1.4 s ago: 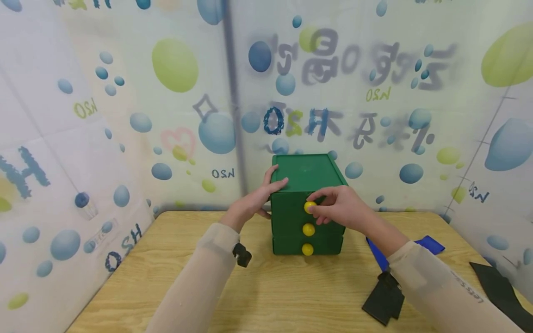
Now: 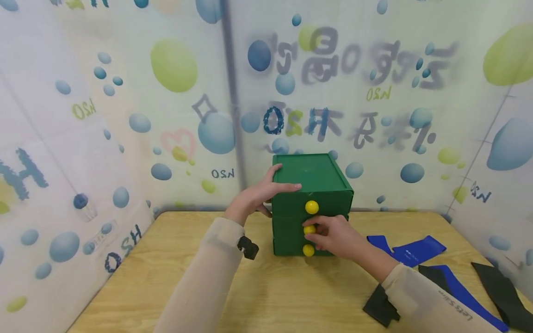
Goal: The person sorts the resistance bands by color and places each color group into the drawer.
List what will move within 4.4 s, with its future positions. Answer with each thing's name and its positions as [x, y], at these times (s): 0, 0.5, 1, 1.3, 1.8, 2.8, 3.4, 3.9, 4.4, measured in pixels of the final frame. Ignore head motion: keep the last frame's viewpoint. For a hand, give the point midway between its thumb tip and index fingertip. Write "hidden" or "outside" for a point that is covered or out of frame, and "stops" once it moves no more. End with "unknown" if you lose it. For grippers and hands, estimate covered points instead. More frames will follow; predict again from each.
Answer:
green drawer with yellow knob: [310, 228] [310, 228] [311, 232] [311, 237] [314, 245] [317, 261] stops
right hand: [300, 234] [301, 234] [302, 238] [302, 243] [304, 252] [306, 269] [337, 252] [396, 234] [399, 256]

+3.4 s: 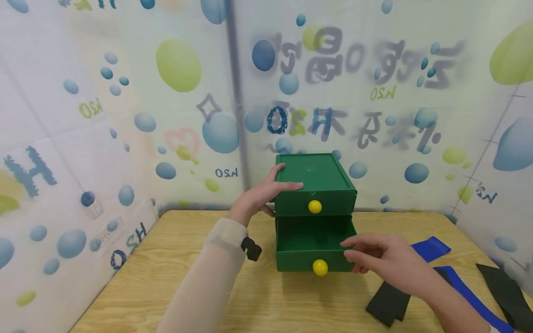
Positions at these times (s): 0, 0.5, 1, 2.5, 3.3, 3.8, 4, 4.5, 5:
black resistance band: [389, 302] [389, 302] [389, 302] [393, 290] [392, 279] [384, 277] [378, 260] [364, 234] [351, 243]
right hand: [340, 252] [400, 235] [402, 256] [396, 265] [397, 253] [388, 242] [384, 228] [360, 202] [325, 218]

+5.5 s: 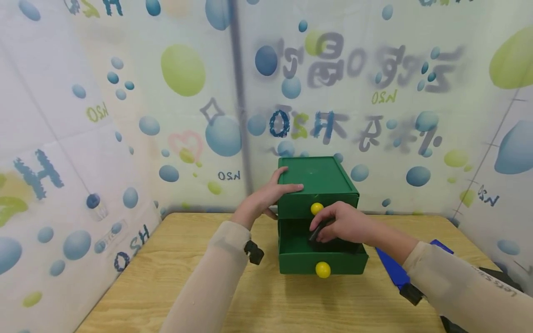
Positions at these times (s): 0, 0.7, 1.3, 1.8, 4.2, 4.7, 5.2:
black resistance band: [331, 245] [313, 241] stops
right hand: [310, 235] [303, 239] [323, 227] [382, 226] unknown

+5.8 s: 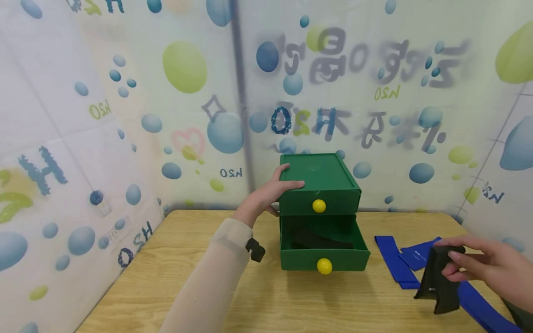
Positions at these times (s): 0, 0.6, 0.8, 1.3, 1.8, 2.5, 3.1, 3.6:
black resistance band: [441, 277] [399, 262] [389, 252] [377, 249] [359, 254] [344, 237] [338, 235] [333, 235]
right hand: [441, 248] [399, 233] [390, 228] [372, 221] [343, 224] [332, 225] stops

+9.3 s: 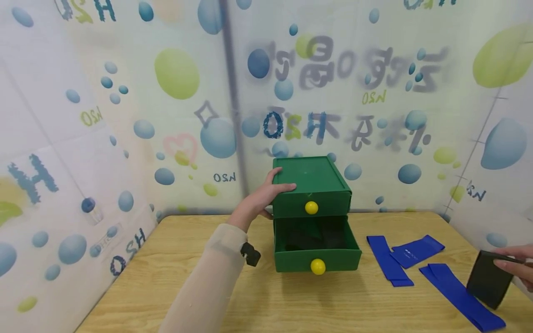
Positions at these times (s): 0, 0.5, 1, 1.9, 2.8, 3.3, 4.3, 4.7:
black resistance band: hidden [451, 258] [415, 250] [369, 237] [341, 235] [328, 234] [326, 238] [323, 240]

